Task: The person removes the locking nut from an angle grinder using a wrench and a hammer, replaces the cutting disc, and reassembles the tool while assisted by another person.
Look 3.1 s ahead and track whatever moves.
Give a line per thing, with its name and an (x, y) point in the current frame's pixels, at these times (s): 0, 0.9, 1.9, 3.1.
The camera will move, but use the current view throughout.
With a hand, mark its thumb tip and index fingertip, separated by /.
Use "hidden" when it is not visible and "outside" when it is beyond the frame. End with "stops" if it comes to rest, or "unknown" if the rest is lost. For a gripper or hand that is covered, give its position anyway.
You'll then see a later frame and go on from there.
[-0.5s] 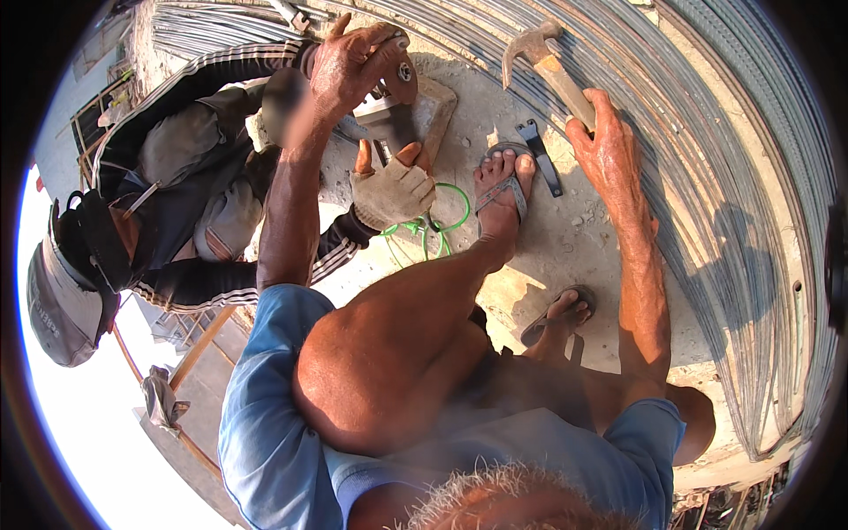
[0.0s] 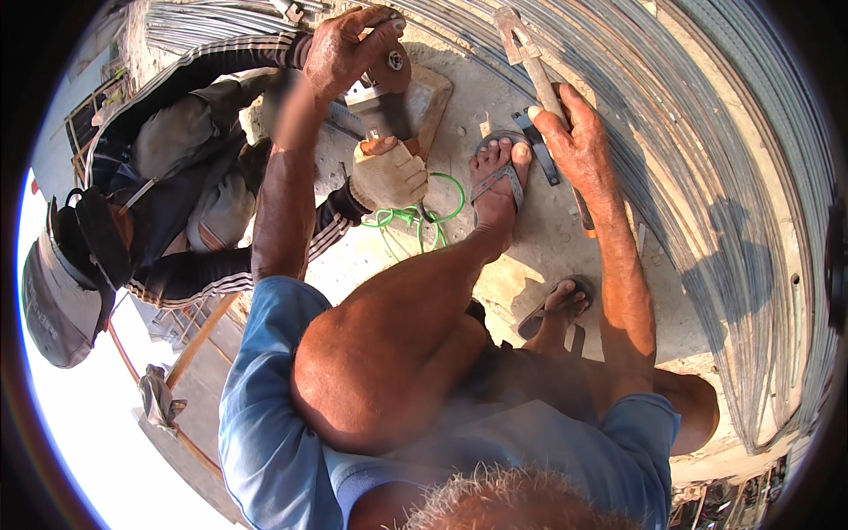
claw hammer: (549, 101) (539, 102) (544, 102) (554, 28)
left hand: (395, 27)/(390, 21) (414, 29)/(407, 18) (390, 32)/(389, 20) (416, 28)/(410, 23)
right hand: (532, 114)/(553, 94) (519, 112)/(536, 118) (523, 108)/(532, 109) outside

